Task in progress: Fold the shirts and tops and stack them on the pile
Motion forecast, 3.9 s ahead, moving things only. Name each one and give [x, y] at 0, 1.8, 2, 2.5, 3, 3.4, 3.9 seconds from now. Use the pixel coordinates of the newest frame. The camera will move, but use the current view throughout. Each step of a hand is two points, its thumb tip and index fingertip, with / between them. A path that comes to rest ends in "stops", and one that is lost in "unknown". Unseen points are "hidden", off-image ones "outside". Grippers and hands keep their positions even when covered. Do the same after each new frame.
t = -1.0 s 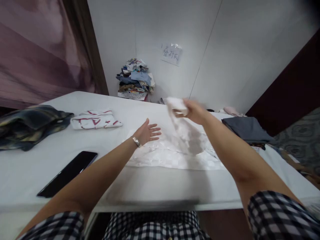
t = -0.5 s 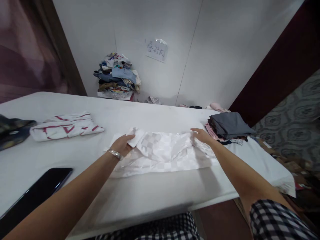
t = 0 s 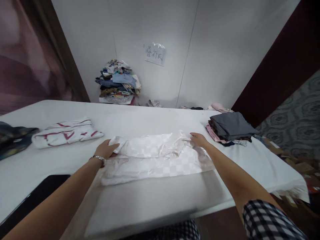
white checkered satin shirt: [156, 157] [158, 157] [159, 155] [160, 157] [158, 157] [159, 156] [175, 155]
left hand: [120, 144]/[116, 142] [134, 150]/[133, 146] [133, 150]/[132, 144] [133, 151]/[134, 147] [133, 150]/[134, 145] [133, 150]/[133, 144] [123, 143]/[122, 138]
right hand: [192, 138]/[190, 134] [200, 135]/[201, 134] [206, 138]/[206, 138] [205, 136]/[205, 131] unknown

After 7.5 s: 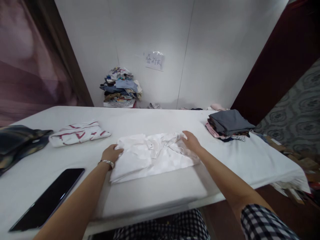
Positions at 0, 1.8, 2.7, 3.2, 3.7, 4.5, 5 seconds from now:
white checkered satin shirt: [153, 155] [170, 151] [172, 153] [157, 148] [157, 132] [165, 158] [165, 159]
right hand: [182, 138]/[182, 132] [171, 149]/[166, 143] [182, 166]/[178, 170] [172, 149]/[170, 149] [173, 128]/[173, 127] [192, 165]/[189, 153] [186, 156]/[183, 151]

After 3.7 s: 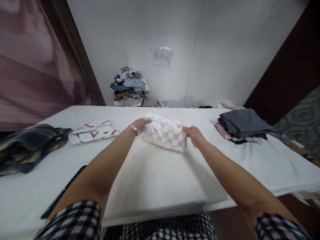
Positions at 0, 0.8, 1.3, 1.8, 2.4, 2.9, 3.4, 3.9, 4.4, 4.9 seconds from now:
white checkered satin shirt: [166, 133] [173, 159] [173, 160] [170, 161] [172, 162] [171, 159] [173, 160] [172, 160] [173, 158] [177, 157]
left hand: [154, 121]/[154, 120] [152, 163]/[153, 159] [159, 156]/[158, 154] [156, 150]/[154, 154] [154, 143]/[153, 147] [165, 142]/[163, 144] [169, 163]/[168, 153] [151, 156]/[146, 151] [158, 162]/[156, 154] [165, 172]/[155, 155]
right hand: [182, 129]/[182, 128] [201, 168]/[198, 156] [196, 159]/[192, 153] [185, 148]/[184, 151] [191, 150]/[190, 150] [188, 150]/[187, 146] [186, 154]/[184, 149] [201, 157]/[203, 151] [188, 152]/[189, 141] [201, 169]/[198, 166]

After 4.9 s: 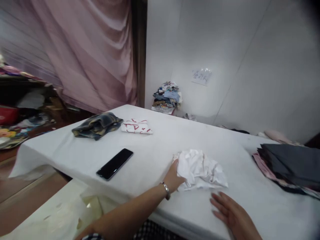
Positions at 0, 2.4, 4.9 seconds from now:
white checkered satin shirt: [198, 170] [308, 157] [310, 160]
white shirt with red stripes: [137, 127] [137, 127] [183, 161]
left hand: [184, 179]/[178, 160] [175, 162]/[175, 164] [185, 145]/[189, 142]
right hand: [225, 195]/[221, 191] [293, 164]/[298, 160] [201, 167]/[208, 159]

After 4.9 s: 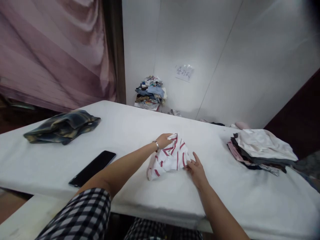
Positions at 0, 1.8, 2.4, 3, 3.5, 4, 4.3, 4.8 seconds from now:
white shirt with red stripes: [170, 157] [167, 152] [186, 163] [187, 141] [183, 142] [174, 146] [174, 147] [174, 149]
left hand: [172, 142]/[176, 138] [167, 127]/[170, 126] [165, 178]/[171, 158] unknown

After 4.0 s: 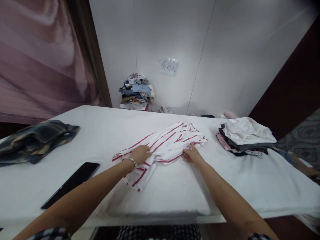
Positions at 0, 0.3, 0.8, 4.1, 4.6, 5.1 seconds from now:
white shirt with red stripes: [162, 147] [163, 147] [162, 150] [159, 151] [156, 154] [163, 155]
left hand: [152, 153]/[150, 151] [151, 144]/[148, 151] [140, 127]/[138, 131] unknown
right hand: [183, 150]/[188, 144] [183, 147]/[186, 146] [200, 155]/[203, 158] [205, 108]/[204, 109] [207, 139]/[208, 140] [214, 139]/[214, 138]

